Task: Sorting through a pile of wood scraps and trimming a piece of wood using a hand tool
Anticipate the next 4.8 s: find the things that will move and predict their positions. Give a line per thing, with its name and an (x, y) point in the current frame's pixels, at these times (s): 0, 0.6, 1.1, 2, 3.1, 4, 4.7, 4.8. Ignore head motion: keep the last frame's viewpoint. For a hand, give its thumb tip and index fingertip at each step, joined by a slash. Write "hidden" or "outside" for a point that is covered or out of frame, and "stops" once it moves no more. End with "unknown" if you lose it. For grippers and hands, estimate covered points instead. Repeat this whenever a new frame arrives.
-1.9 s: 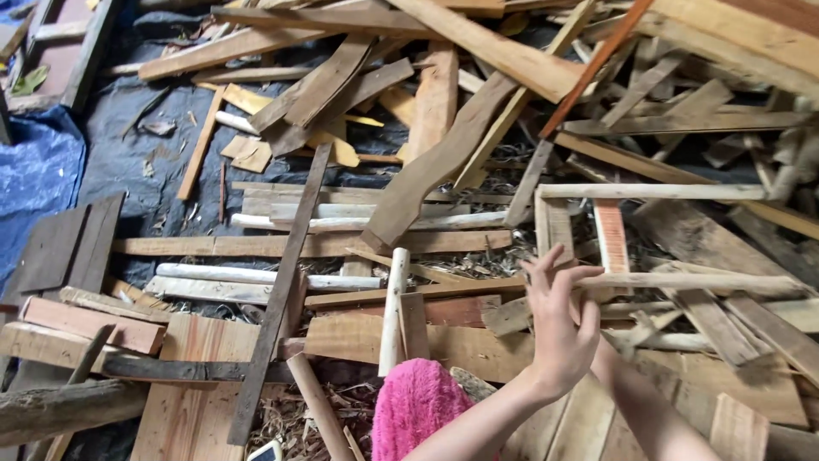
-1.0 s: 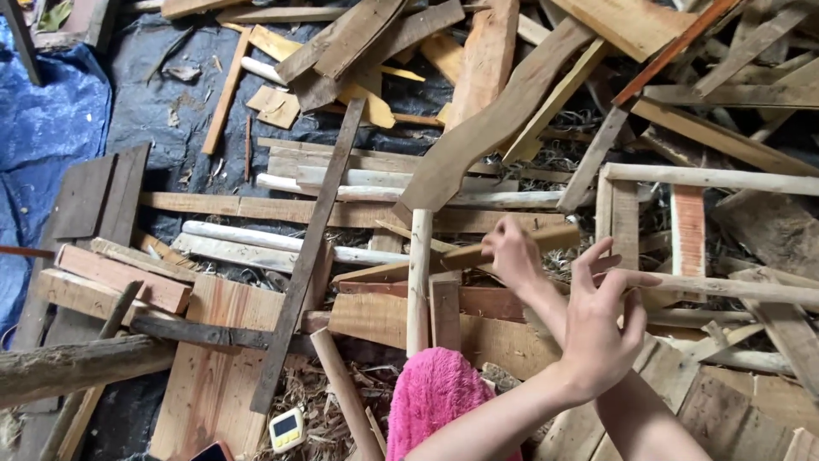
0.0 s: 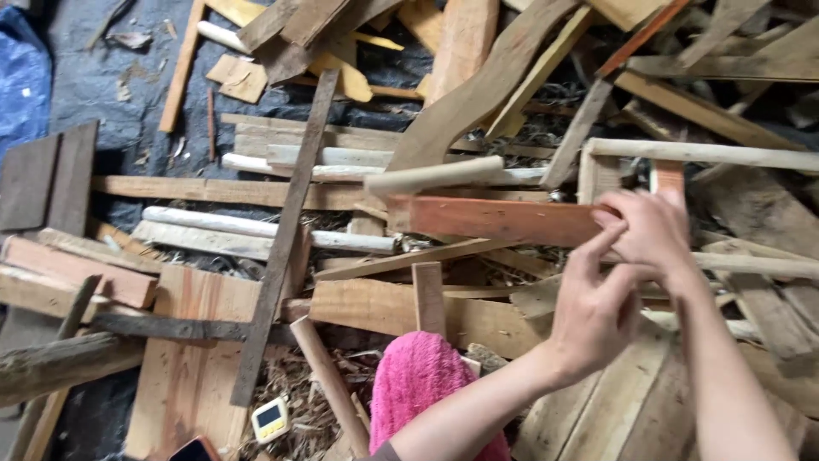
reddish-brown plank: (512, 220) (735, 347) outside outside outside outside outside outside
short pale round stick: (435, 175) (460, 183) stops
left hand: (633, 285)/(646, 272) (656, 321)/(673, 326) outside outside outside outside outside outside
right hand: (594, 215)/(593, 215) (690, 442)/(687, 417) outside outside outside outside stops

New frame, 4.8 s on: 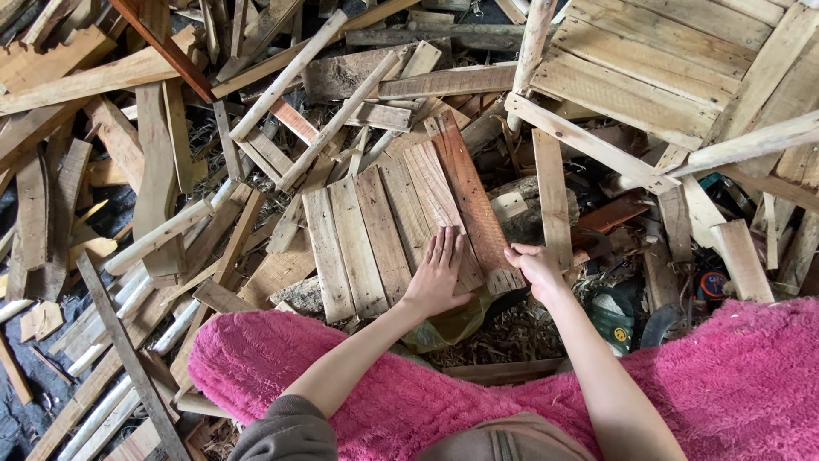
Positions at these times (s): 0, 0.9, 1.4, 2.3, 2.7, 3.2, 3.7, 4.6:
reddish-brown plank: (473, 202) (467, 193) (467, 193) (466, 194) (466, 194) (468, 196) (466, 195) (466, 186)
left hand: (469, 302)/(460, 237) (468, 300)/(459, 236) (471, 300)/(459, 235) (470, 301)/(458, 236) (470, 300)/(458, 236) (470, 301)/(457, 237) (492, 300)/(458, 235) (496, 290)/(459, 234)
right hand: (499, 251)/(508, 245) (496, 240)/(499, 235) (482, 259)/(489, 237) (482, 255)/(487, 236) (488, 255)/(490, 240) (486, 259)/(488, 243) (488, 259)/(489, 244) (489, 253)/(492, 237)

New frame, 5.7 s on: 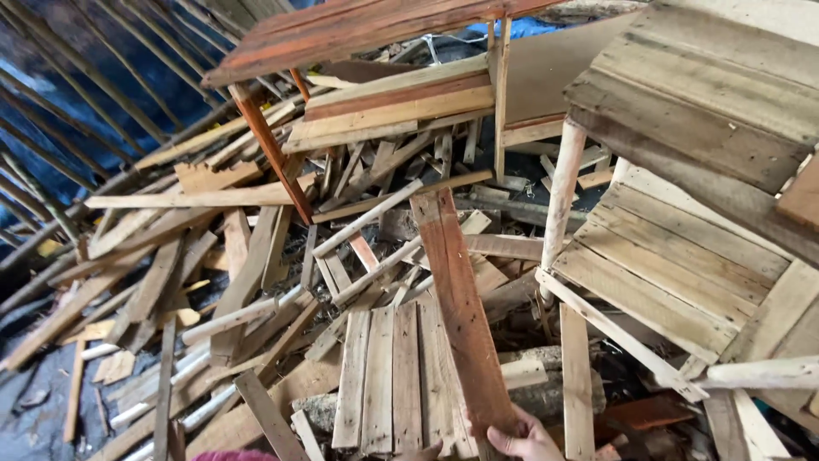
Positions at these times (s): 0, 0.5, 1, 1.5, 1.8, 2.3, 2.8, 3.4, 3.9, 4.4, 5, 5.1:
reddish-brown plank: (463, 320) (441, 318) (466, 317) (538, 294) (534, 298) (536, 289) (513, 301) (549, 286) (491, 353) (510, 359) (462, 395) (454, 392)
small slatted wooden panel: (403, 378) (403, 378) (393, 384) (378, 374) (358, 363) (359, 376) (359, 377) (314, 357) (287, 342) (278, 334) stops
right hand: (491, 436)/(482, 407) (469, 441)/(461, 413) (482, 439)/(474, 411) (532, 429)/(521, 395) (534, 431)/(521, 399) (539, 434)/(527, 396) (528, 439)/(516, 400) (547, 426)/(537, 387) (491, 444)/(481, 412) (484, 445)/(474, 420) (509, 429)/(501, 436) (545, 426)/(537, 438)

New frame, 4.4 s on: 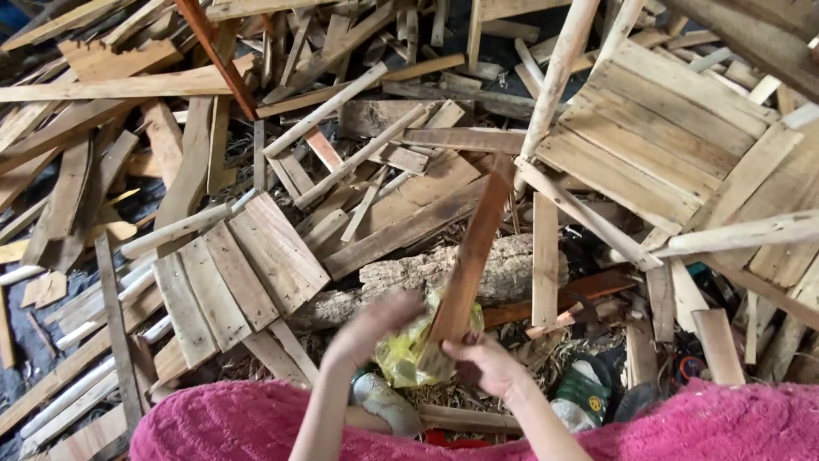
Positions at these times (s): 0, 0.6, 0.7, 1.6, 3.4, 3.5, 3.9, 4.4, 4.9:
reddish-brown plank: (470, 266) (424, 304) (416, 302) (368, 248) (355, 234) (356, 235) (360, 221) (358, 227) (355, 230)
hooked billhook knife: hidden hidden hidden hidden hidden hidden hidden (653, 300) (483, 291)
left hand: (404, 297)/(419, 292) (380, 339)/(390, 333) (374, 341)/(383, 339) (311, 232)/(302, 217) (241, 212)/(263, 188) (240, 214)/(262, 189) (224, 229)/(245, 202) (244, 221)/(258, 197) (320, 235)/(310, 215)
right hand: (447, 346)/(436, 326) (470, 330)/(462, 337) (503, 323)/(495, 335) outside unknown

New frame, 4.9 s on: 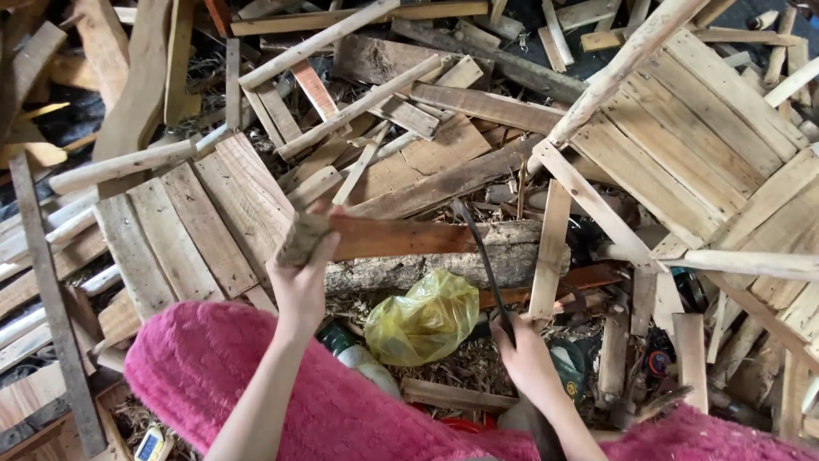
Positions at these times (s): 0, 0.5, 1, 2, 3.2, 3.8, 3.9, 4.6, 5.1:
reddish-brown plank: (381, 238) (391, 240) (404, 257) (427, 277) (402, 274) (399, 266) stops
hooked billhook knife: (499, 307) (490, 295) (545, 282) (535, 314) (495, 317) (497, 314) (494, 313) (498, 326) (524, 308)
left hand: (336, 239)/(328, 214) (345, 253)/(331, 217) (371, 280)/(363, 242) (390, 295)/(393, 263) (354, 289)/(340, 253) (345, 283)/(329, 250) (340, 284)/(335, 262) (340, 290)/(325, 256) (326, 290)/(317, 260)
right hand: (495, 329)/(494, 332) (489, 314)/(500, 318) (529, 325)/(521, 300) (525, 318)/(523, 321) (490, 330)/(492, 350) (488, 320)/(494, 347) (487, 323)/(486, 339) (491, 331)/(501, 330) (511, 319)/(511, 342)

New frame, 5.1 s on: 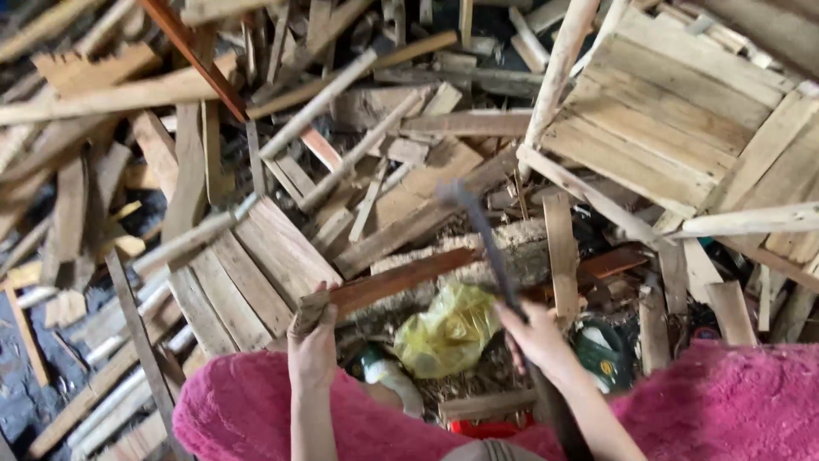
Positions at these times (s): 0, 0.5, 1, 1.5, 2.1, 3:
reddish-brown plank: (388, 282) (378, 276) (380, 283) (387, 284) (398, 291) (393, 265)
hooked billhook knife: (509, 295) (497, 298) (543, 276) (515, 303) (520, 306) (521, 299)
left hand: (330, 313)/(320, 289) (319, 307)/(309, 283) (324, 315)/(314, 287) (335, 322)/(325, 294) (394, 321)/(349, 272) (406, 314)/(436, 284)
right hand: (498, 307)/(505, 328) (490, 314)/(501, 334) (528, 310)/(516, 299) (512, 308)/(511, 331) (514, 314)/(506, 329) (516, 308)/(528, 306)

